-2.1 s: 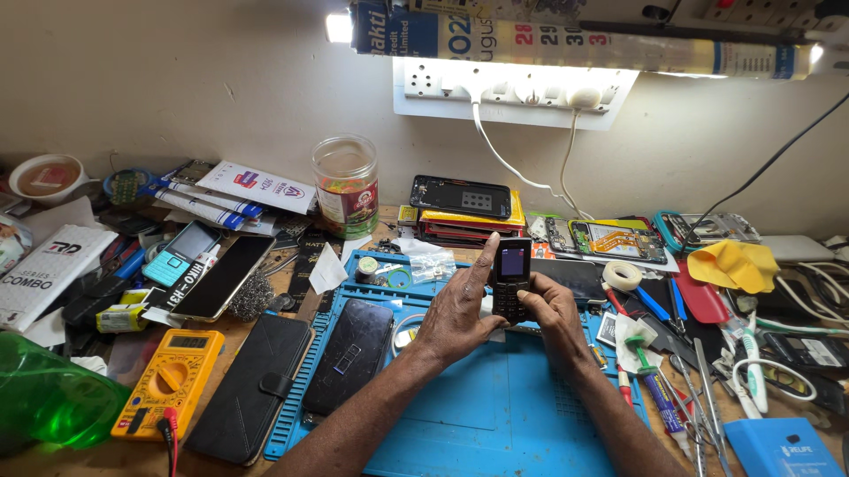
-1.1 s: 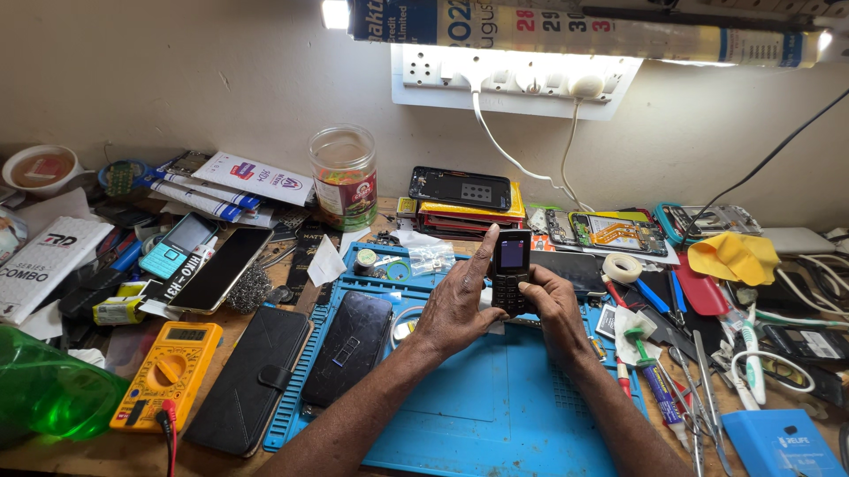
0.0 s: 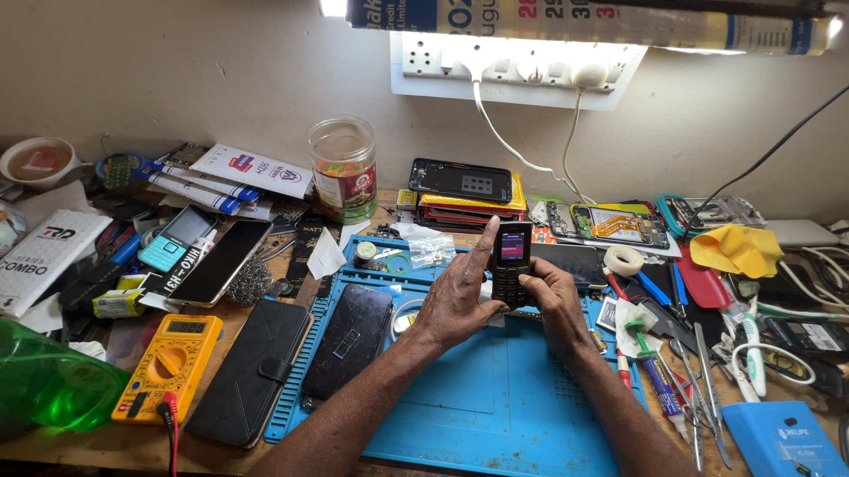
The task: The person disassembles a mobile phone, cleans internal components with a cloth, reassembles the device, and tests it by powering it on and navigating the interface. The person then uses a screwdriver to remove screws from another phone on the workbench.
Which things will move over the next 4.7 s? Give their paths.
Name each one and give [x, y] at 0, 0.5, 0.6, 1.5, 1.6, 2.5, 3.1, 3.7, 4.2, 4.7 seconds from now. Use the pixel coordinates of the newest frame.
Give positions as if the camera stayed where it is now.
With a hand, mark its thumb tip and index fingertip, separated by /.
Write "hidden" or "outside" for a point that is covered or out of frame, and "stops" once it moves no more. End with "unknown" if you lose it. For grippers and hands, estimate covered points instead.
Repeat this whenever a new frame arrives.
black and blue keypad phone: [512, 262] [512, 263] [512, 264] [503, 275] [499, 287] [524, 388] [503, 398] [537, 399] stops
white cleaning cloth: hidden hidden hidden [475, 309] [475, 309] [475, 309] [475, 309] [499, 313] [454, 277] [454, 277]
red and white screwdriver: [624, 371] [624, 371] [624, 371] [624, 371] [624, 371] [624, 371] [624, 371] [663, 403] [752, 445] [707, 415]
left hand: [508, 311]/[492, 220] [508, 311]/[490, 220] [508, 311]/[490, 220] [477, 243]/[489, 241] [485, 246]/[494, 244] [485, 379]/[493, 347] [445, 416]/[448, 360] [472, 327]/[488, 313] [480, 376]/[487, 334] [578, 425]/[589, 375]
right hand: [524, 277]/[506, 270] [526, 277]/[506, 268] [526, 276]/[506, 269] [517, 272]/[505, 273] [515, 277]/[508, 273] [531, 416]/[557, 373] [530, 419]/[543, 369] [675, 424]/[663, 408] [756, 454]/[755, 439] [728, 416]/[713, 401]

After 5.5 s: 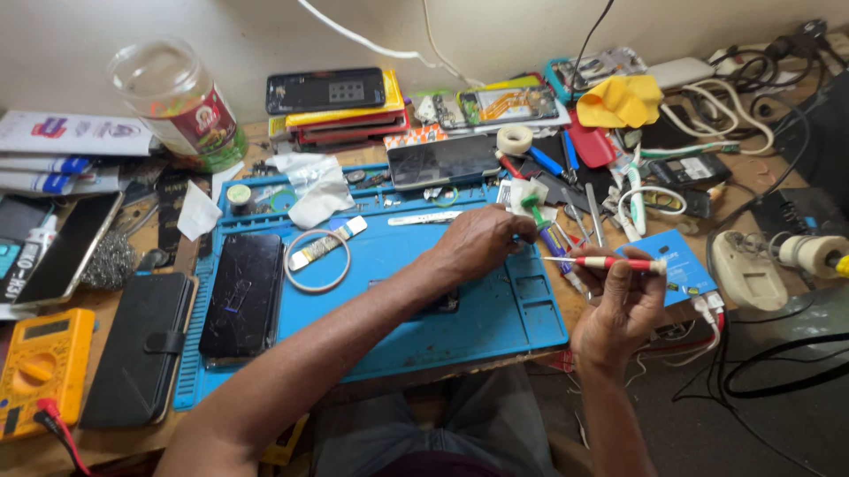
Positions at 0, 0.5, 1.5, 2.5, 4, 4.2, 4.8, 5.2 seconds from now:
red and white screwdriver: [614, 264] [606, 269] [608, 280] [583, 285] [509, 251] [517, 266] stops
gray phone back cover: hidden hidden hidden hidden [552, 188] [552, 188] [570, 166] [581, 152]
thin tape ring: [317, 260] [317, 260] [317, 260] [313, 296] stops
flat printed blade packet: [326, 244] [326, 244] [326, 244] [340, 268] [326, 275] stops
left hand: [520, 252]/[534, 234] [376, 317]/[369, 251] [316, 262]/[307, 219] [320, 275]/[324, 256] [400, 347]/[403, 310] [359, 376]/[364, 349] [362, 385]/[357, 359] [364, 371]/[355, 346]
right hand: [623, 261]/[630, 248] [596, 268]/[659, 249] [606, 285]/[604, 275] [571, 285]/[626, 273] [523, 254]/[533, 237] [560, 212]/[563, 197] [571, 167]/[570, 171] [602, 145]/[593, 148]

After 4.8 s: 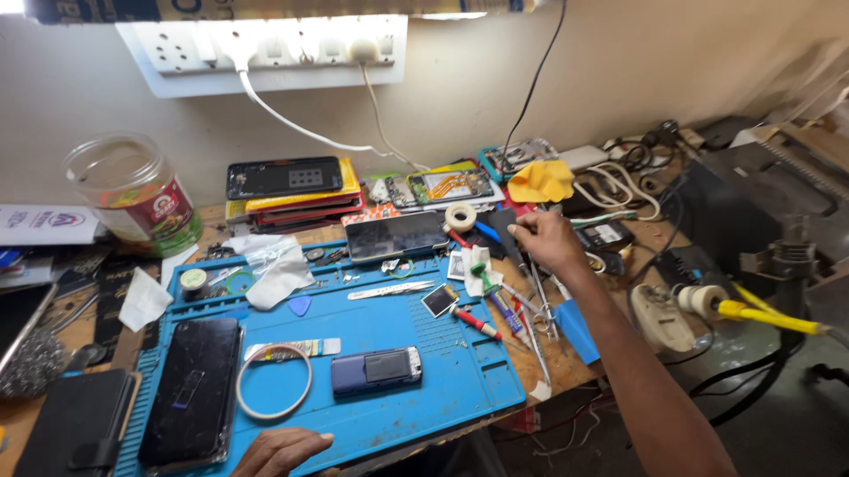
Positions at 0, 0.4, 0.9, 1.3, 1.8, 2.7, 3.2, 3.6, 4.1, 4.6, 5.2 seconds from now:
white cleaning cloth: [280, 278] [280, 278] [280, 278] [280, 278] [280, 278] [280, 278] [280, 278] [280, 278] [280, 278] [245, 212] [228, 254]
gray phone back cover: [505, 231] [512, 220] [392, 419] [380, 467] [433, 411] [447, 409] stops
cracked black smartphone: [192, 390] [192, 390] [192, 390] [192, 390] [192, 390] [195, 389] [178, 423] [185, 411] [197, 405] [192, 411] [205, 426]
flat printed blade packet: [292, 350] [292, 350] [292, 350] [292, 350] [292, 350] [292, 350] [292, 350] [292, 350] [262, 331] [286, 339] [286, 339]
left hand: [331, 469]/[324, 440] [331, 453]/[321, 426] [373, 454]/[382, 428] [352, 462]/[360, 433] [336, 402]/[333, 344] [197, 457]/[139, 395] outside/[111, 433] [206, 474]/[119, 437] [203, 470]/[137, 428] [203, 468]/[143, 423] [230, 463]/[178, 435]
right hand: [506, 231]/[506, 235] [528, 213]/[521, 216] [410, 427]/[412, 393] outside/[401, 442] [458, 432]/[445, 388] [474, 361]/[475, 336] [472, 357]/[472, 331] [353, 365]/[336, 338] [272, 326]/[259, 314] [243, 226]/[225, 216] [449, 263]/[442, 248]

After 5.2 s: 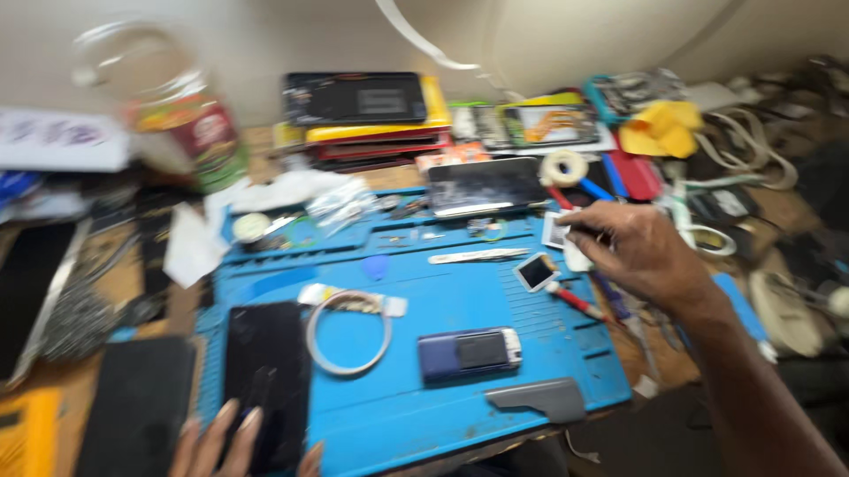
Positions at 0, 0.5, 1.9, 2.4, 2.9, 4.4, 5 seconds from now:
red and white screwdriver: [577, 302] [577, 302] [577, 302] [679, 235] [728, 309] [690, 330] [698, 339]
cracked black smartphone: [265, 382] [267, 382] [273, 364] [267, 370] [267, 365] [292, 366] [292, 366]
small dark LCD screen: [536, 272] [545, 274] [537, 121] stops
left hand: [305, 434]/[252, 406] [298, 445]/[256, 419] [297, 416]/[262, 388] [287, 424]/[251, 397] [276, 435]/[240, 406] [572, 341]/[573, 331] [603, 329]/[601, 323]
right hand: [565, 243]/[556, 223] [559, 281]/[553, 250] [582, 226]/[582, 221] [684, 248]/[666, 243] [723, 310]/[713, 304] [684, 328]/[681, 320] [691, 335]/[694, 330]

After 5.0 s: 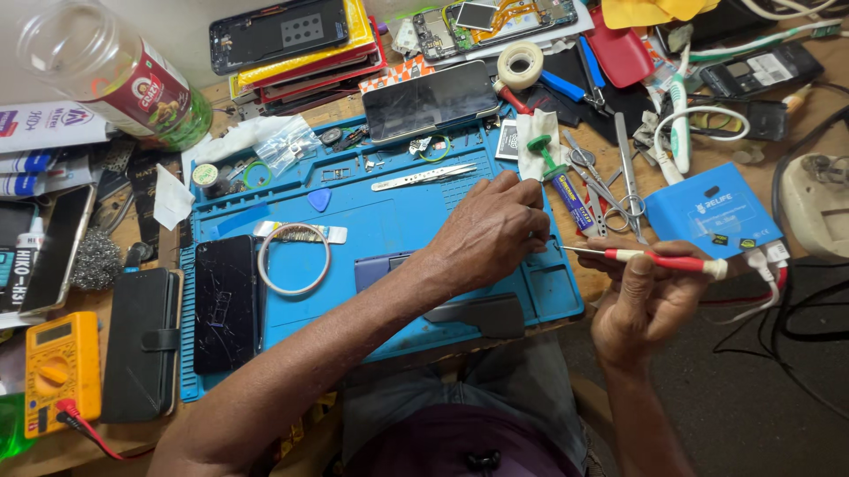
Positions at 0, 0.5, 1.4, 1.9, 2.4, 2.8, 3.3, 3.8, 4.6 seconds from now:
red and white screwdriver: [657, 261] [704, 270] [535, 141] [563, 105] [621, 78] outside [511, 38] [477, 170] [524, 155]
small white-framed LCD module: [509, 139] [509, 139] [521, 132] [543, 112] [566, 90] [533, 13] [520, 2] stops
left hand: [542, 253]/[542, 247] [411, 290]/[417, 227] [385, 344]/[365, 308] [392, 348]/[371, 309] [391, 328]/[389, 307] [398, 315]/[391, 290] [397, 342]/[378, 304] [395, 347]/[377, 309] [386, 347]/[367, 310]
right hand: [641, 256]/[653, 250] [701, 267]/[725, 241] [533, 158]/[536, 119] [559, 112]/[570, 102] [585, 97]/[584, 113] [551, 20]/[559, 20] [498, 65]/[496, 52] [502, 174]/[485, 157] [503, 161]/[499, 149]

